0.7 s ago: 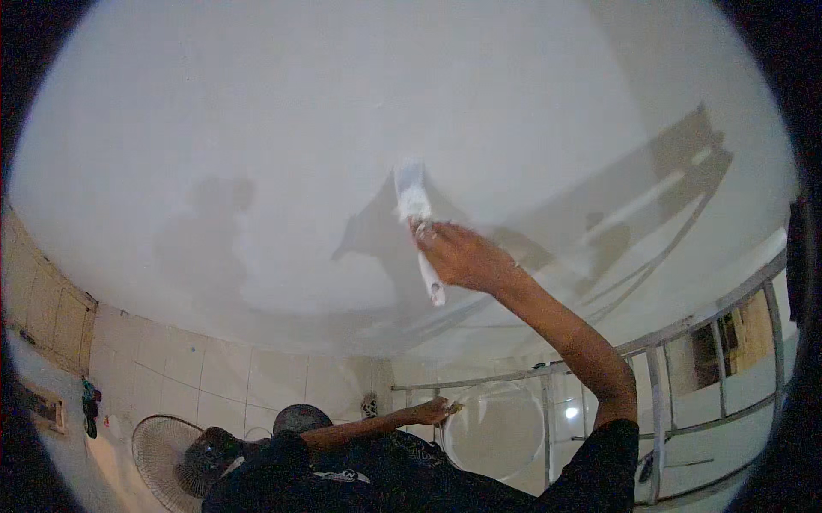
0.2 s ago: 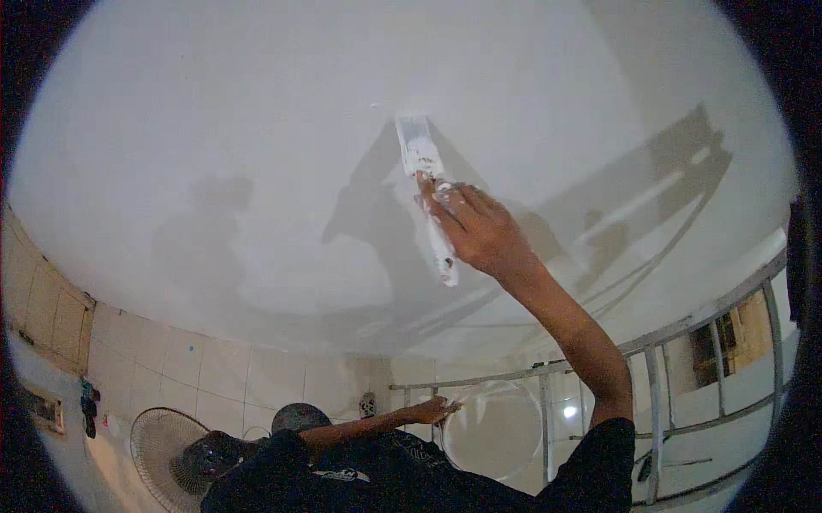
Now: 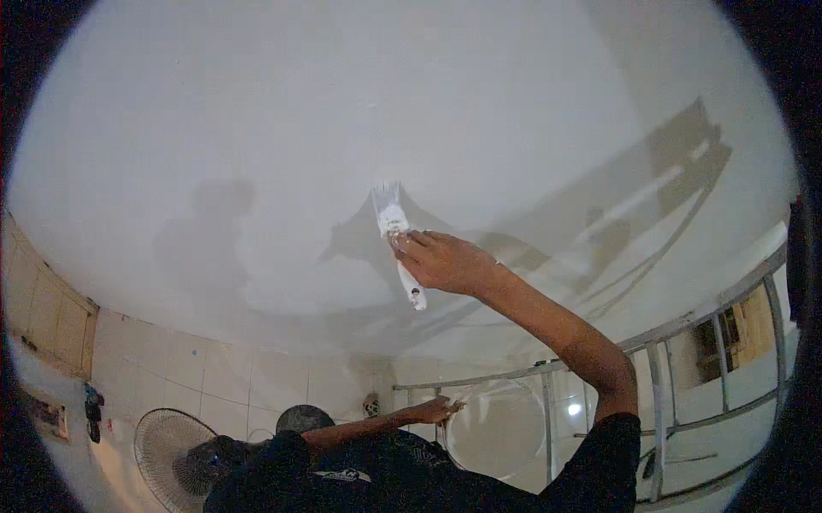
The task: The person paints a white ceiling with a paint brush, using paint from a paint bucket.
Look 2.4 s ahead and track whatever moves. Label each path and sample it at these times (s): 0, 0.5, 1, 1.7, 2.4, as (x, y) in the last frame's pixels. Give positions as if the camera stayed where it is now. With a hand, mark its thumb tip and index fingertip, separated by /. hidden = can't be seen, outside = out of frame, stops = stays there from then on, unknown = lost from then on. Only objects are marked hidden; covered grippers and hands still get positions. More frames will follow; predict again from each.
white paint brush: (399, 241) (431, 182) (435, 201) (526, 384) (500, 422)
left hand: (454, 417)/(465, 404) (457, 416)/(458, 408) (453, 425)/(463, 402) (455, 413)/(443, 405) (444, 399)/(436, 395)
right hand: (415, 254)/(395, 241) (441, 212)/(431, 177) (445, 220)/(434, 190) (530, 377)/(525, 377) (495, 428)/(501, 419)

